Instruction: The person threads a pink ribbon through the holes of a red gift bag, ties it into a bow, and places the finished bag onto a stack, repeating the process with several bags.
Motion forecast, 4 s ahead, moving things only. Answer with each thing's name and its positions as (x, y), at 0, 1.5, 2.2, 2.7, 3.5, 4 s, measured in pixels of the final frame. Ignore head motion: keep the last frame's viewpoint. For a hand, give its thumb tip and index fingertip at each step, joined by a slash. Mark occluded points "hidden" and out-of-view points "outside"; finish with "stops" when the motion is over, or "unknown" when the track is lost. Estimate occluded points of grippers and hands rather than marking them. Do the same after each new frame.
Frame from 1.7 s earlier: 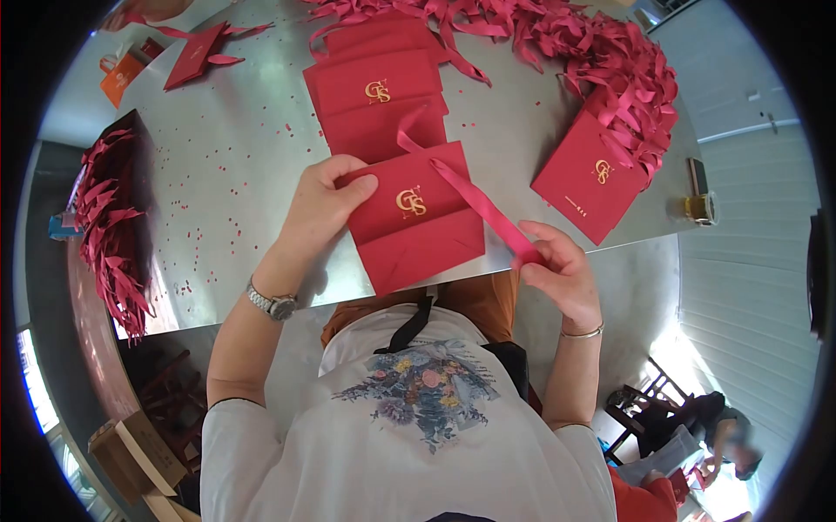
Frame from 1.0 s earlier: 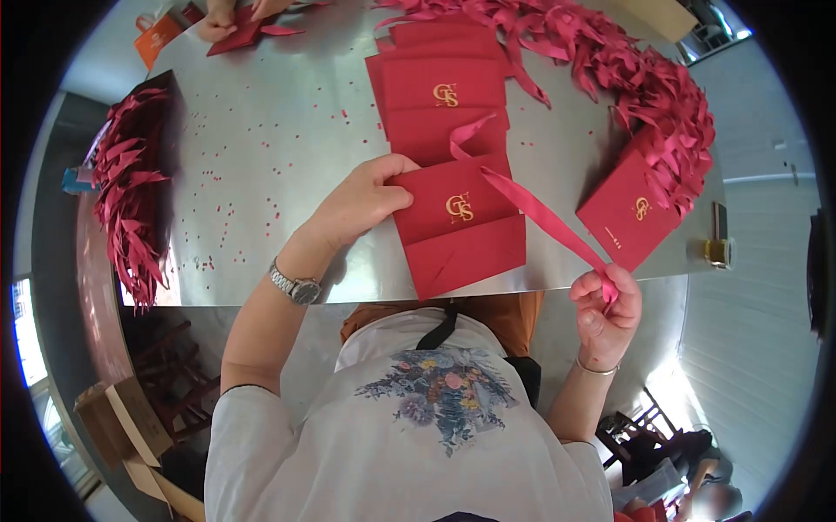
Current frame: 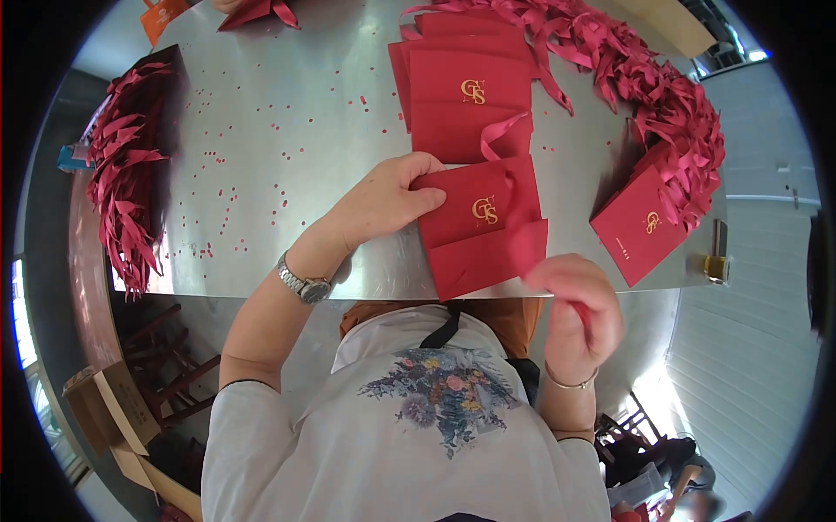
pink satin ribbon: (520, 215) (508, 183) (502, 175) (500, 182) (498, 191) (508, 234)
left hand: (439, 196)/(446, 186) (435, 205)/(438, 200) (432, 210)/(433, 198) (428, 206)/(442, 202) (420, 216)/(428, 214) (414, 224)/(419, 221)
right hand: (543, 297)/(543, 275) (459, 207)/(464, 209) (447, 211)/(459, 215) (449, 219)/(467, 226) (445, 237)/(466, 237) (465, 268)/(539, 204)

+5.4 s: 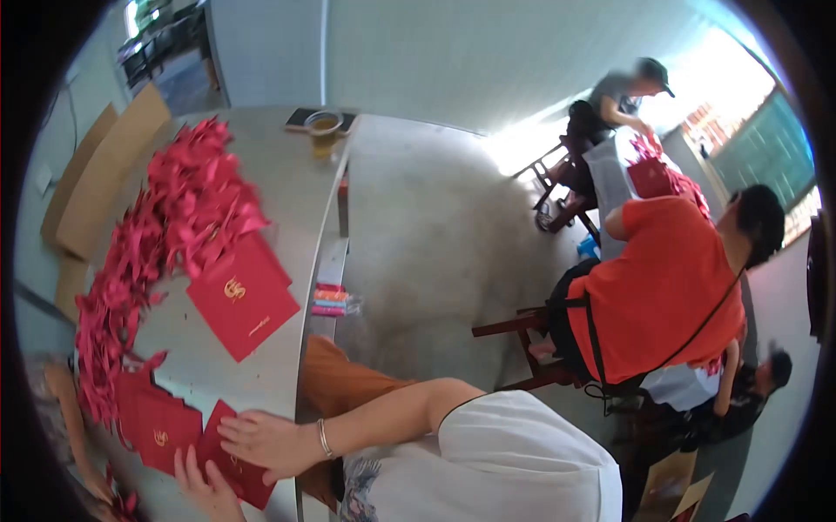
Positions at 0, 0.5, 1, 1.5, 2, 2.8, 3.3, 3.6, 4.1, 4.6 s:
red gift bag with gold logo: (238, 454) (200, 436) (193, 441) (186, 446) (200, 446) (267, 481) (274, 488) (274, 488) (273, 498) (275, 495)
pink satin ribbon: hidden hidden hidden (138, 407) (143, 410) (190, 447) (199, 458) (201, 458) (201, 469) (201, 470)
pink satin ribbon: hidden hidden hidden hidden (154, 364) (214, 407) (228, 418) stops
left hand: (204, 464)/(185, 447) (205, 445)/(183, 419) (161, 498)/(143, 488) (209, 472)/(199, 459) (190, 434)/(163, 421) (243, 467)/(235, 458) (253, 480)/(251, 471) (253, 480)/(247, 471) (243, 485)/(240, 473) (240, 486)/(240, 482)
right hand: (273, 484)/(225, 442) (274, 481)/(219, 441) (254, 444)/(222, 409) (164, 340)/(160, 334) (187, 412)/(174, 416) (245, 458)/(237, 451) (254, 466)/(256, 464) (253, 468)/(261, 465) (252, 476)/(254, 471) (284, 473)/(236, 462)

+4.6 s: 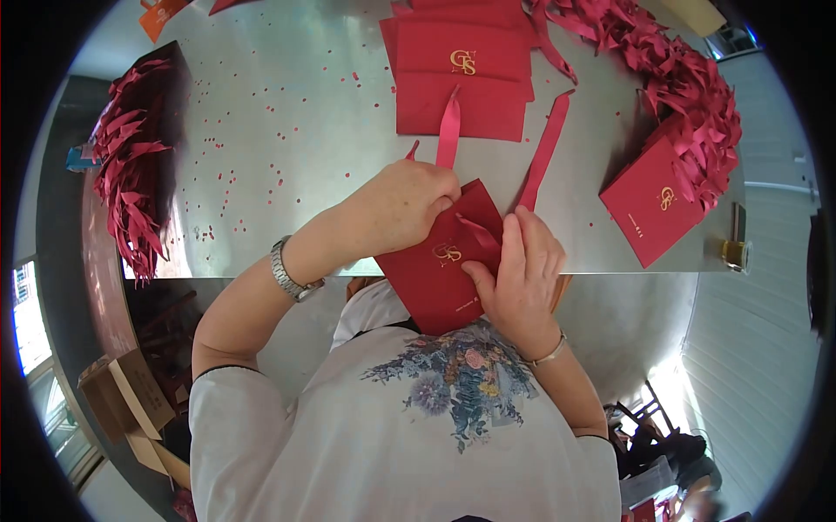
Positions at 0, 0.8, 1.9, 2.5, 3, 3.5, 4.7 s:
red gift bag with gold logo: (445, 258) (459, 250) (466, 259) (456, 269) (454, 268) (455, 266) (446, 272)
pink satin ribbon: (448, 130) (452, 137) (462, 147) (465, 156) (463, 157) (459, 154) (444, 164)
pink satin ribbon: (533, 183) (530, 175) (542, 238) (519, 236) (510, 229) (503, 224) (499, 229)
left hand: (442, 200)/(447, 198) (380, 236)/(382, 212) (407, 240)/(413, 219) (411, 249)/(411, 235) (406, 244)/(408, 239) (408, 241)/(410, 229) (395, 244)/(404, 237)
right hand: (471, 262)/(503, 208) (580, 160)/(571, 128) (555, 369)/(559, 292) (447, 263)/(451, 249) (426, 251)/(443, 259) (426, 254)/(438, 258) (422, 249)/(434, 254)

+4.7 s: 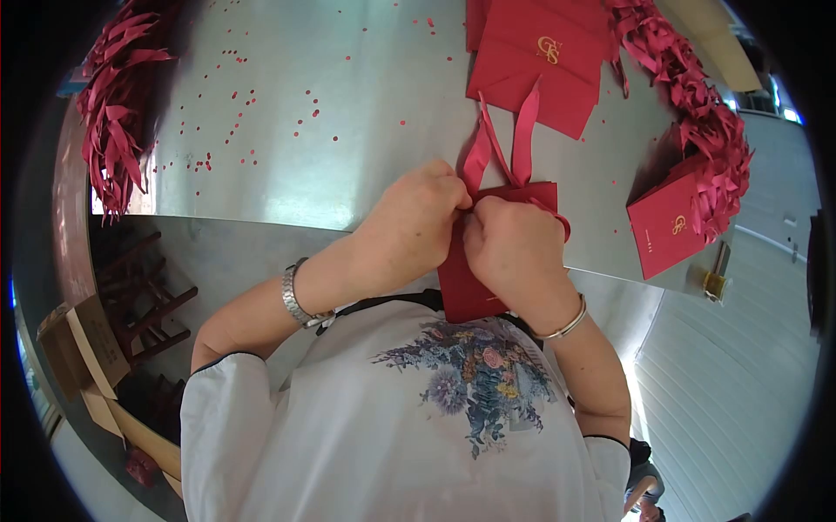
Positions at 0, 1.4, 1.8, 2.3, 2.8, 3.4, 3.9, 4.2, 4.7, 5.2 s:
red gift bag with gold logo: (496, 251) (531, 234) (529, 217) (507, 207) (504, 205) (508, 205) (518, 217) (601, 253) (665, 240) (682, 223)
pink satin ribbon: (520, 141) (527, 120) (523, 104) (493, 98) (489, 98) (485, 91) (527, 108) (638, 170) hidden hidden
pink satin ribbon: (555, 219) (522, 200) (525, 180) (490, 198) (476, 174) (471, 170) (481, 155) (583, 203) (684, 218) (693, 204)
stack of red gift bags with ribbon handles: (682, 214) (682, 214) (682, 214) (682, 214) (682, 214) (682, 214) (682, 214) (682, 214) (682, 214) (707, 193)
left hand: (447, 211)/(459, 205) (459, 208)/(474, 207) (450, 180)/(461, 178) (409, 125)/(424, 123) (412, 69)/(450, 36) (458, 95)/(459, 88) (445, 204)/(428, 195) (545, 212)/(549, 192) (652, 230)/(661, 203) (673, 211)/(677, 185)
right hand: (474, 222)/(483, 229) (461, 227)/(480, 238) (494, 262)/(506, 247) (494, 271)/(554, 218) (494, 271)/(539, 220) (496, 271)/(538, 218) (505, 280)/(558, 232) (608, 276)/(661, 267) (664, 262)/(685, 270) (752, 225)/(737, 211)

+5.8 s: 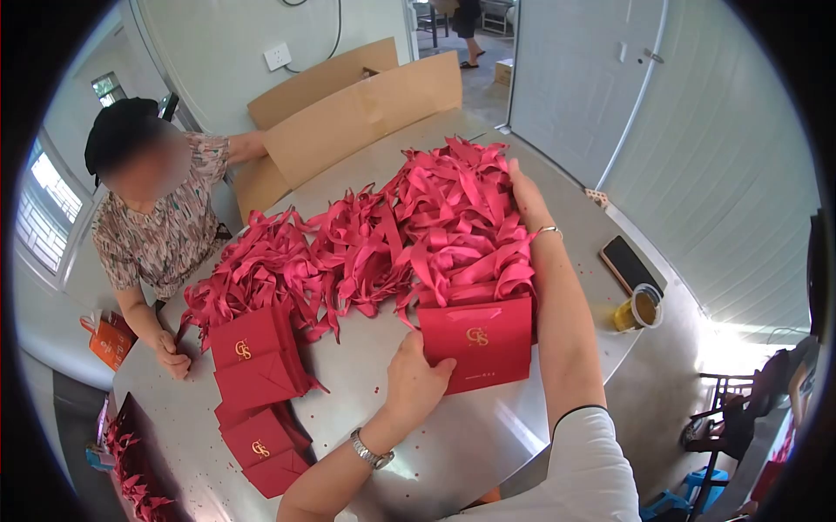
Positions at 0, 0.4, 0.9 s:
red gift bag with gold logo: (477, 345) (482, 290) (494, 333)
pink satin ribbon: (475, 315) (478, 260) (488, 299)
stack of red gift bags with ribbon handles: (473, 268) (474, 231) (475, 275)
left hand: (449, 361)/(428, 344) (451, 304)/(433, 288) (465, 345)/(441, 321)
right hand: (512, 156)/(491, 171) (510, 147)/(492, 160) (564, 220)/(561, 207)

